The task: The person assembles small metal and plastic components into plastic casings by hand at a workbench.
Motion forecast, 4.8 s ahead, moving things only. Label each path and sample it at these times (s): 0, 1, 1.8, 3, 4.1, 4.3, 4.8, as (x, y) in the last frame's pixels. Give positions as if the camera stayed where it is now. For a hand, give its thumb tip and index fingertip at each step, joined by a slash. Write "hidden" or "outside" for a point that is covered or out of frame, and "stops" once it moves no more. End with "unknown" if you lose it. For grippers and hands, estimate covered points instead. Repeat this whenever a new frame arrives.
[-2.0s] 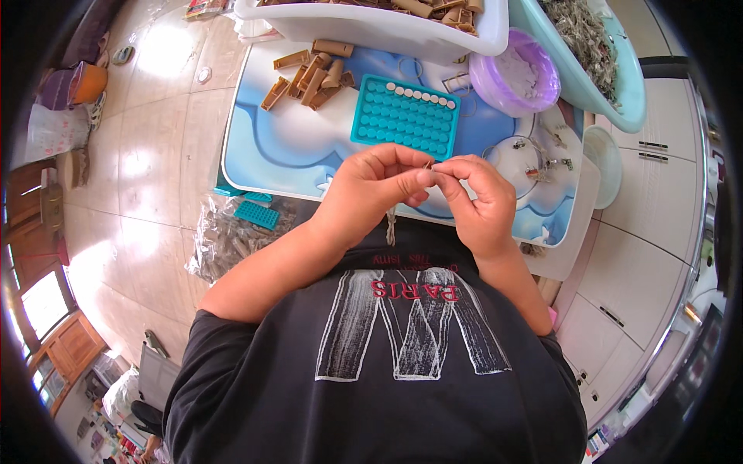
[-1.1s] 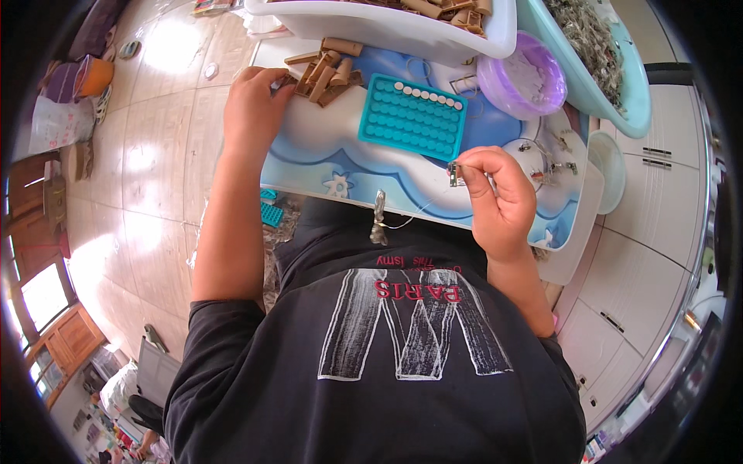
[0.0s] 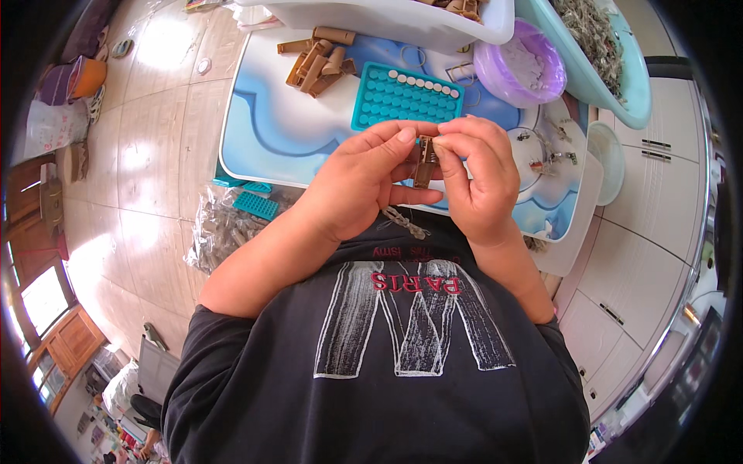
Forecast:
brown plastic casing half: (425, 162) (402, 131) (404, 138) (396, 142) stops
LED wire bundle with circuit board: (404, 222) (413, 202) (411, 205) (388, 201) stops
silver button battery: (454, 94) (454, 94) (454, 94) (454, 95) (399, 121) (399, 125) hidden
silver button battery: (446, 90) (446, 90) (446, 90) (446, 90) (446, 90) (446, 92) (402, 125)
left hand: (406, 128)/(436, 131) (389, 114)/(399, 102) (390, 114)/(404, 103) (388, 121)/(402, 119) stops
right hand: (439, 145)/(446, 142) (411, 172)/(443, 120) (419, 174)/(426, 152) (458, 98)/(462, 94) (418, 130)/(421, 121) (452, 95)/(455, 88) (412, 131)/(419, 126)

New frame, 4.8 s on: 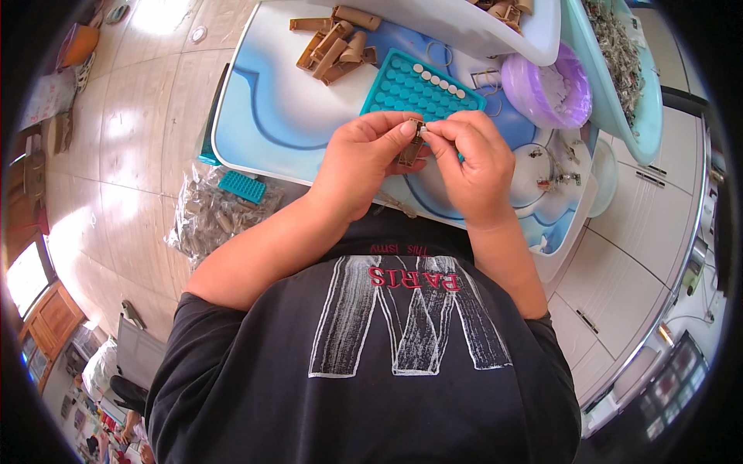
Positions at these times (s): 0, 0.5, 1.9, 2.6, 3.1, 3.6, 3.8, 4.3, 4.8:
brown plastic casing half: (412, 143) (411, 140) (408, 142) (404, 144) (398, 139) (375, 128) (389, 139) (410, 147) (422, 158)
brown plastic casing cover: (354, 46) (354, 46) (354, 46) (354, 46) (351, 43) (416, 44) (517, 127) (523, 175) (517, 170)
LED wire bundle with circuit board: (397, 205) (397, 205) (398, 206) (397, 207) (395, 207) (392, 188) (380, 205) (400, 202) (413, 216)
silver button battery: (461, 94) (460, 93) (420, 123) hidden hidden hidden hidden hidden hidden
left hand: (410, 119)/(420, 120) (406, 117)/(417, 119) (404, 117)/(419, 120) (407, 120)/(416, 124) (396, 117)/(411, 122) (368, 106)/(387, 106) (380, 114)/(399, 115) (408, 122)/(422, 125) (425, 133)/(436, 136)
right hand: (431, 135)/(439, 132) (459, 108)/(462, 95) (426, 130)/(435, 126) (427, 121)/(428, 101) (360, 50)/(354, 37) (433, 46)/(436, 42) (523, 127)/(528, 122) (532, 177)/(546, 167) (518, 180)/(529, 155)

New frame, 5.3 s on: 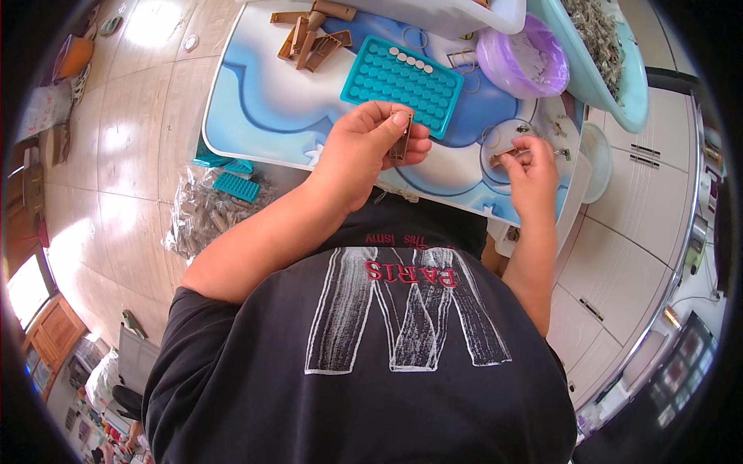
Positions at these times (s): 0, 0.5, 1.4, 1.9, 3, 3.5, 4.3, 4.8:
brown plastic casing half: (401, 136) (404, 139) (415, 149) (426, 147) (414, 126) (410, 135) (411, 137) (414, 140)
brown plastic casing cover: (505, 157) (478, 153) (420, 148) (432, 144) (419, 124) (414, 132) (414, 136) (418, 140)
LED wire bundle with circuit board: (397, 194) (401, 196) (397, 200) (414, 189) (432, 175) (395, 193) (389, 197) (391, 198)
left hand: (401, 108)/(412, 116) (404, 112)/(417, 113) (405, 106)/(436, 124) (428, 159)/(427, 109) (415, 114)/(418, 94) (413, 113)/(420, 105) (402, 112)/(424, 112) (408, 112)/(429, 118)
right hand: (505, 155)/(515, 143) (471, 172)/(493, 139) (419, 176)/(437, 116) (436, 153)/(443, 118) (446, 135)/(441, 137) (521, 49)/(519, 39) (559, 55)/(554, 51) (549, 64)/(547, 56)

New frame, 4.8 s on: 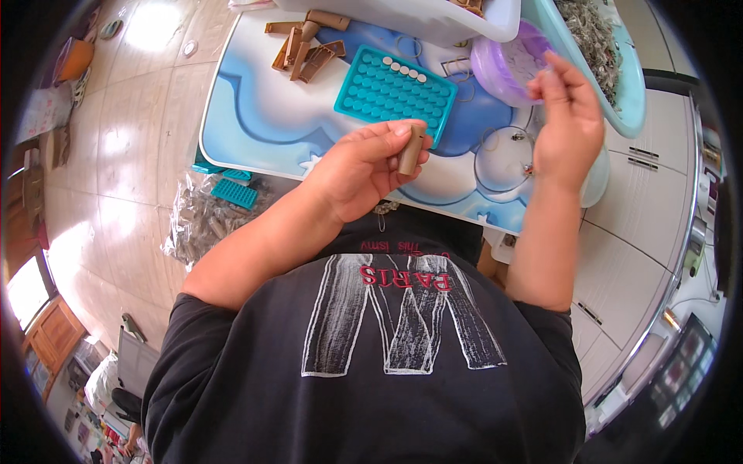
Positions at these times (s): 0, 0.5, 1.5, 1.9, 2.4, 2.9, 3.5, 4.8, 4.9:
brown plastic casing half: (409, 151) (408, 153) (413, 153) (414, 154) (409, 151) (609, 226) hidden hidden hidden
brown plastic casing cover: (412, 151) (412, 152) (416, 153) (418, 154) (412, 151) (609, 224) hidden hidden hidden
LED wire bundle with circuit board: (385, 209) (390, 208) (394, 202) (394, 208) (384, 202) (567, 254) hidden hidden hidden
brown plastic casing half: hidden hidden hidden hidden (293, 47) (310, 38) (337, 52) hidden hidden
LED wire bundle with circuit board: hidden hidden hidden hidden (535, 169) (535, 169) (535, 169) (510, 151) (505, 149)
small clear plastic tab: (546, 64) (428, 140) (430, 140) (431, 141) (431, 142) hidden hidden hidden hidden
left hand: (402, 123)/(424, 128) (404, 125)/(427, 129) (408, 126)/(431, 130) (412, 127)/(429, 132) (409, 125)/(421, 137) (329, 58)/(311, 45) (319, 42)/(330, 38) (492, 159)/(489, 129) (494, 153)/(496, 127)
right hand: (545, 73)/(543, 64) (436, 143)/(443, 142) (433, 144)/(443, 140) (435, 142)/(444, 141) (436, 146)/(442, 133) (621, 221)/(617, 206) (569, 185)/(574, 181) (525, 155)/(535, 149) (502, 156)/(518, 155)

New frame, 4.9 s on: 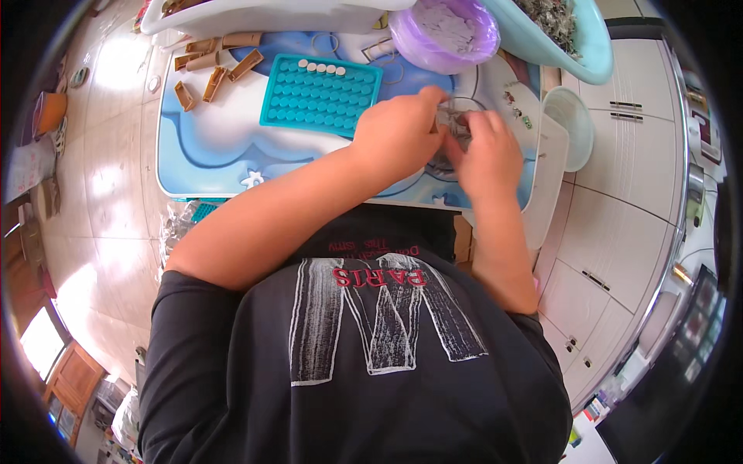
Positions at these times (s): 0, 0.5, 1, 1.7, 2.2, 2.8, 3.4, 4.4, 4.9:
brown plastic casing half: hidden hidden hidden (429, 111) (423, 98) (414, 103) (303, 168) (283, 153) (291, 157)
LED wire bundle with circuit board: (454, 123) (463, 116) (463, 108) (474, 92) (454, 76) (460, 65) (367, 105) (331, 137) (347, 166)
left hand: (439, 130)/(437, 102) (443, 123)/(443, 101) (437, 113)/(434, 106) (452, 112)/(444, 106) (445, 95)/(435, 97) (445, 95)/(436, 92) (343, 141)/(331, 131) (335, 141)/(331, 134) (308, 134)/(319, 124)
right hand: (452, 131)/(469, 126) (539, 125)/(537, 115) (475, 125)/(491, 95) (468, 118)/(484, 95) (442, 151)/(442, 135) (469, 133)/(502, 104) (430, 136)/(417, 126) (354, 136)/(360, 129) (370, 125)/(378, 121)

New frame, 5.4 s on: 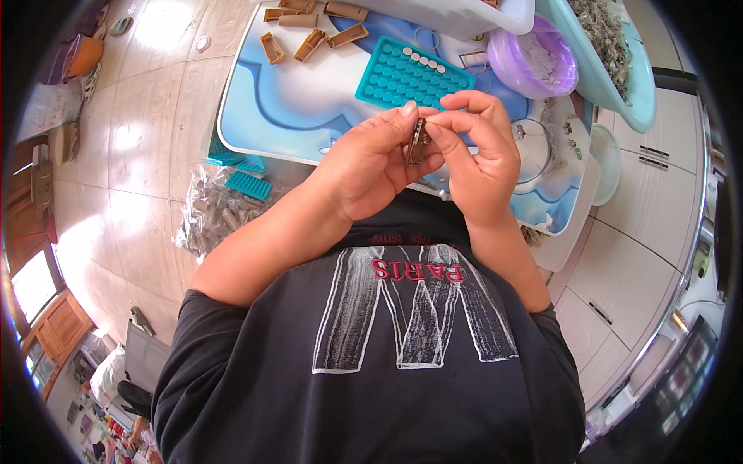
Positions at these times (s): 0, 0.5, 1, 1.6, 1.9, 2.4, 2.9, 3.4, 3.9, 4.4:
brown plastic casing half: (417, 142) (423, 142) (414, 133) (409, 124) (408, 123) (409, 126) (402, 132) (395, 113) stops
LED wire bundle with circuit board: (430, 186) (419, 180) (409, 178) (408, 187) (399, 186) (402, 170) (390, 175) (398, 162) (401, 160) (399, 156)
silver button battery: (441, 68) (441, 68) (441, 68) (441, 68) (441, 68) (441, 68) (441, 68) (441, 71) (404, 95) (402, 100)
left hand: (403, 103)/(437, 115) (415, 106)/(447, 112) (405, 105)/(427, 107) (397, 97)/(416, 95) (398, 100)/(417, 95) (400, 101)/(419, 98) (400, 115)/(414, 111) (387, 92)/(404, 91) (394, 95)/(409, 95) (390, 90)/(408, 91)
right hand: (433, 128)/(437, 120) (437, 121)/(444, 118) (424, 137)/(448, 121) (420, 153)/(437, 143) (413, 157)/(420, 144) (416, 149)/(422, 133) (424, 113)/(427, 108) (442, 77)/(450, 74) (413, 108)/(419, 101) (440, 71)/(443, 65)

